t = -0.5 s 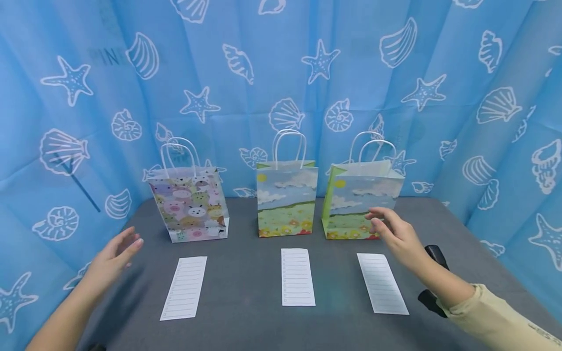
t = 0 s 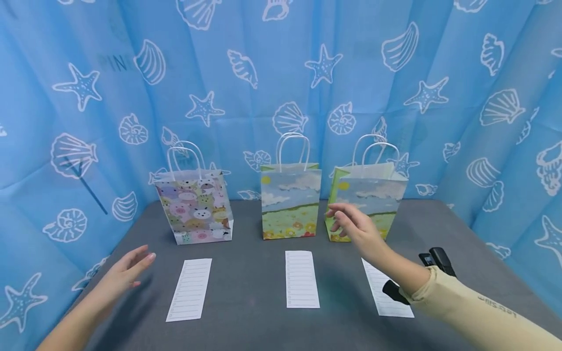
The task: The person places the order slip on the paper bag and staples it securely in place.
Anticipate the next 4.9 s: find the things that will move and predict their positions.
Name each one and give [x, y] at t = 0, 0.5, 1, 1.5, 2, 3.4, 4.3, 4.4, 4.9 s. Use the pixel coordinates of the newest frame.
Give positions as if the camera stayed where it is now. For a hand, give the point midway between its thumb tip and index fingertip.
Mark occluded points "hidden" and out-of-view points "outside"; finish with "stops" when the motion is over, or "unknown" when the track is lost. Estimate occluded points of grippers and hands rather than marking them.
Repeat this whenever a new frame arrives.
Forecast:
white lined order slip: [190, 289] [190, 289] [190, 289] [190, 289] [190, 287] [186, 285] [187, 252] [186, 248] [191, 227]
left hand: [155, 249] [170, 260] [177, 271] [188, 274] [191, 268] [192, 269] [184, 240] [182, 236] [185, 216]
right hand: [337, 212] [317, 210] [302, 208] [291, 208] [289, 209] [280, 215] [247, 199] [245, 196] [231, 182]

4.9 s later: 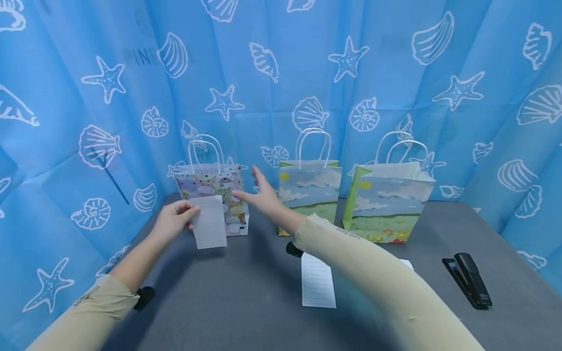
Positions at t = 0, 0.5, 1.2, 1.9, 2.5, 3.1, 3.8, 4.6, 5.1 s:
white lined order slip: [209, 221] [208, 206] [209, 199] [211, 197] [217, 196] stops
left hand: [204, 210] [204, 194] [204, 186] [207, 182] [193, 169] [205, 178] stops
right hand: [249, 177] [240, 167] [227, 172] [226, 176] [228, 174] [229, 175] [231, 175] [235, 170] [248, 168]

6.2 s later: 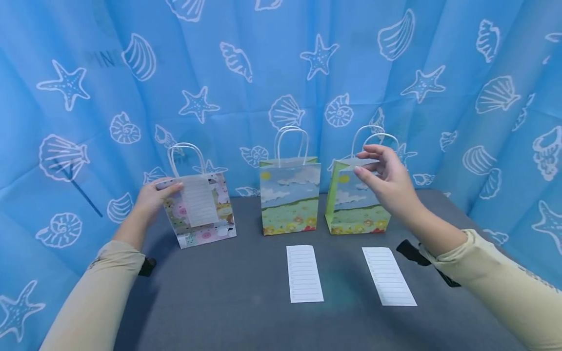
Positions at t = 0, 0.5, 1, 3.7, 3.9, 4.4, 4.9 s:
black stapler: [446, 275] [446, 275] [446, 275] [439, 239] [429, 234] [382, 234] [322, 216]
right hand: [364, 158] [408, 163] [437, 186] [438, 236] [434, 223] [381, 224] [322, 218]

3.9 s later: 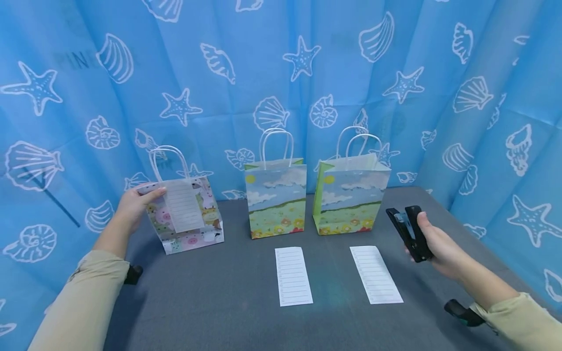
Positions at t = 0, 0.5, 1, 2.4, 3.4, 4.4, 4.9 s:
black stapler: [410, 233] [366, 235] [307, 219] [243, 201] [197, 182] [179, 176] [181, 178]
right hand: [417, 220] [366, 224] [309, 220] [248, 204] [205, 185] [196, 180] [194, 183]

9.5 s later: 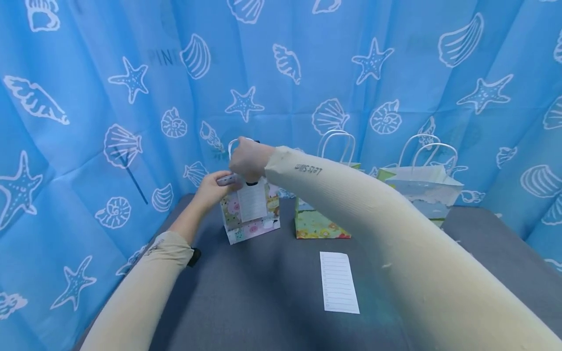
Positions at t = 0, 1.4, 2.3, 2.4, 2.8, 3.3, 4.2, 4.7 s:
right hand: [253, 176] [243, 155] [247, 178] [247, 178] [246, 177] [254, 152] [255, 161] [261, 158]

